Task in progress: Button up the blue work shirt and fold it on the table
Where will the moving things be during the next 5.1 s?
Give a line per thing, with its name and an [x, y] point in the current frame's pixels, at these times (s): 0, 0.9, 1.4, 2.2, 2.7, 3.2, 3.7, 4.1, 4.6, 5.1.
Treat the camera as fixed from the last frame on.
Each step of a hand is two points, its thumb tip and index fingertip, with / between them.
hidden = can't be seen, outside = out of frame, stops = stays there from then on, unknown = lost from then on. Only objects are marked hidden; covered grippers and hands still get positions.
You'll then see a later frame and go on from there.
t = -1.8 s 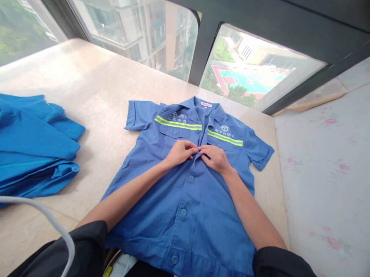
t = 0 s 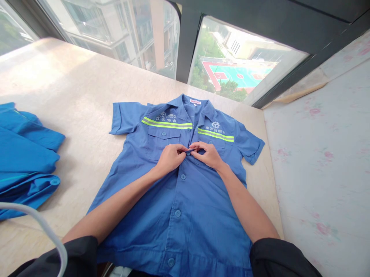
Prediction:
blue short-sleeved work shirt with neon chest stripes: [183, 182] [182, 182] [183, 182] [182, 183] [183, 182] [184, 183] [183, 184] [182, 190] [185, 209] [185, 207]
left hand: [184, 154]/[190, 152] [187, 153]/[188, 153] [189, 152]/[187, 151] [186, 148]/[185, 153] [186, 149]/[184, 152] [178, 154]/[175, 140] [150, 161]/[142, 144] [140, 171]/[129, 154] [127, 175]/[120, 162] [111, 139]/[101, 133]
right hand: [192, 153]/[190, 148] [194, 147]/[195, 138] [189, 153]/[190, 156] [189, 154]/[191, 156] [188, 153]/[192, 153] [192, 153]/[194, 138] [197, 158]/[199, 143] [198, 164]/[200, 149] unknown

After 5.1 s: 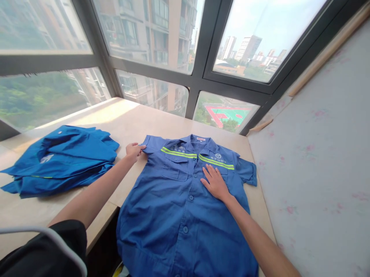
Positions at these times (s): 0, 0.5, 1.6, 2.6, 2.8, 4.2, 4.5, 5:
left hand: [147, 147]/[141, 145] [162, 145]/[164, 138] [194, 150]/[194, 147] [197, 156]/[199, 157] [199, 156]/[200, 156] stops
right hand: [202, 180]/[203, 168] [201, 180]/[203, 169] [208, 163]/[208, 154] [202, 157]/[198, 157] stops

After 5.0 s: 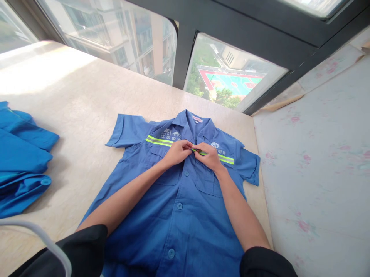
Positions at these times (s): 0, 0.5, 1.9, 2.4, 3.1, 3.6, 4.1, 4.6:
left hand: [190, 152]/[195, 149] [190, 152]/[196, 149] [191, 152]/[194, 145] [192, 151]/[193, 146] [192, 153]/[193, 153] [190, 151]/[194, 151] [198, 150]/[193, 151] [195, 153]/[192, 150]

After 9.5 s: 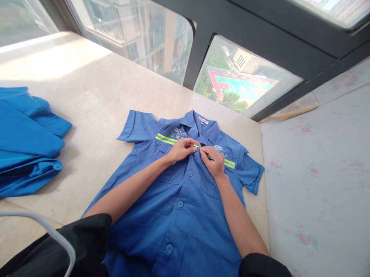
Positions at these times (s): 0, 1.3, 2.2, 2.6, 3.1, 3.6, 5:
left hand: [199, 150]/[199, 146] [197, 156]/[197, 146] [195, 154]/[201, 151] [197, 154]/[199, 157] [197, 154]/[198, 157] [196, 153]/[197, 157] [198, 149]/[198, 145]

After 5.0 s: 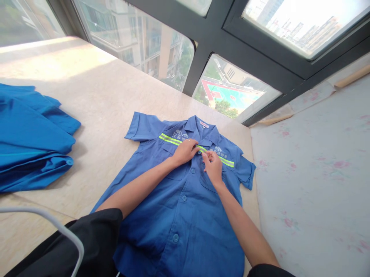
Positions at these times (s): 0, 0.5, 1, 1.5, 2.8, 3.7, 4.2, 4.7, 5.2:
blue short-sleeved work shirt with neon chest stripes: [183, 201] [183, 201] [182, 196] [181, 186] [176, 184] [172, 183] [171, 182] [176, 182] [175, 183]
left hand: [199, 149]/[198, 145] [196, 153]/[194, 142] [194, 144]/[191, 130] [195, 137]/[194, 134] [148, 111]/[141, 103] [187, 128]/[187, 122] [227, 157]/[228, 148] [223, 145]/[228, 137] [226, 164]/[229, 155]
right hand: [204, 154]/[204, 153] [211, 168]/[217, 158] [210, 164]/[216, 154] unknown

